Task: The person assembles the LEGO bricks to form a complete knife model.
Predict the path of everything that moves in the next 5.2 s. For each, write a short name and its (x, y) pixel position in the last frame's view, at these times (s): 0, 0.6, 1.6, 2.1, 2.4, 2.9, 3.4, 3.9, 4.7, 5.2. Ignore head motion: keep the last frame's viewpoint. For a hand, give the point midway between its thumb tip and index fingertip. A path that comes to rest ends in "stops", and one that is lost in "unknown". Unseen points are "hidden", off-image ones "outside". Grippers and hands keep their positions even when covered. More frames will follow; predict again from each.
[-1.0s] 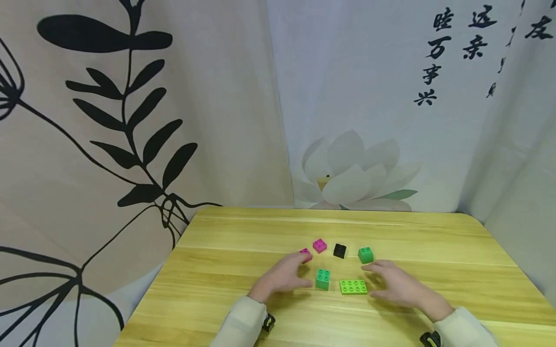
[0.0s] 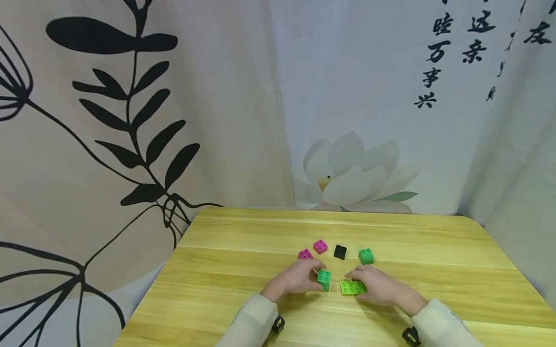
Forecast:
long lime green brick: (354, 287) (353, 285) (349, 272) (337, 275) (334, 275) stops
right hand: (345, 287) (347, 284) (341, 274) (331, 277) (328, 277) stops

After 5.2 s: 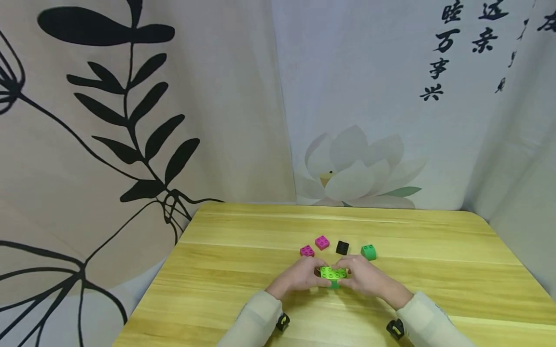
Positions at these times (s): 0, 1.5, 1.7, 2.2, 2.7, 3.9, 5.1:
magenta square brick: (307, 252) (307, 252) (307, 252) (307, 252) (308, 252) (318, 255) (333, 266)
left hand: (325, 279) (320, 274) (312, 267) (304, 255) (302, 250) (313, 256) (330, 267)

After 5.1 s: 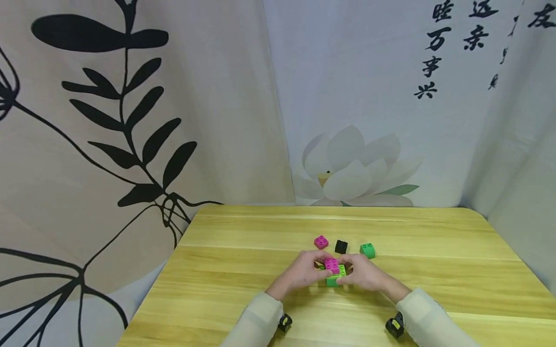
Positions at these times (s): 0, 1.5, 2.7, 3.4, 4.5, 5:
left hand: (329, 267) (328, 270) (327, 268) (308, 248) (317, 241) (317, 244)

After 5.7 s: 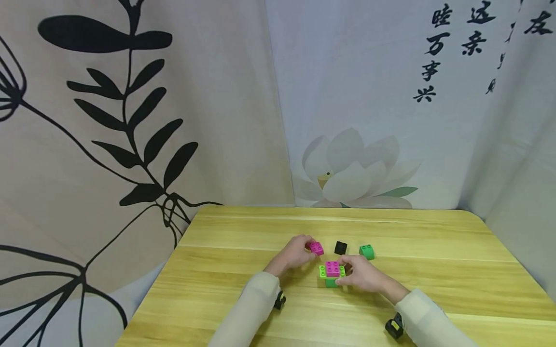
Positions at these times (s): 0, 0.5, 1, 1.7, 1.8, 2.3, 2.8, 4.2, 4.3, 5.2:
magenta square brick: (316, 249) (317, 250) (323, 255) (329, 259) (329, 259) (331, 262) stops
left hand: (311, 251) (312, 252) (319, 257) (324, 261) (325, 262) (327, 264) stops

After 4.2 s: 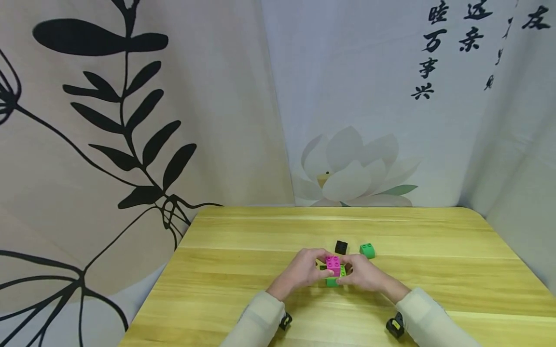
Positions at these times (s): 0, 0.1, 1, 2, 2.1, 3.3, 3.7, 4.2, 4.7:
black square brick: (341, 248) (341, 248) (341, 248) (340, 247) (340, 247) (340, 248) (339, 247) (333, 255) (331, 258)
right hand: (328, 275) (329, 276) (331, 274) (337, 245) (336, 245) (333, 247) (332, 247) (325, 255) (323, 259)

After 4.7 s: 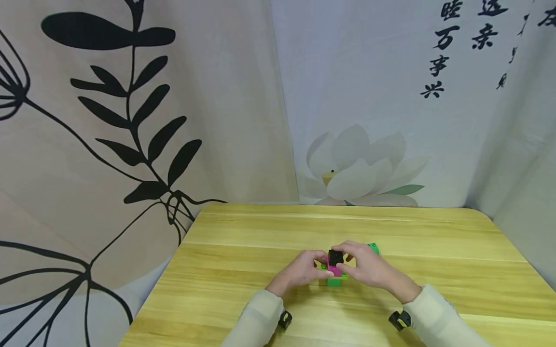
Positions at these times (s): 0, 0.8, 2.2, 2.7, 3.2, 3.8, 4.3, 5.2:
right hand: (328, 258) (327, 260) (327, 261) (328, 262) (328, 263) (345, 257) (367, 248) (359, 252)

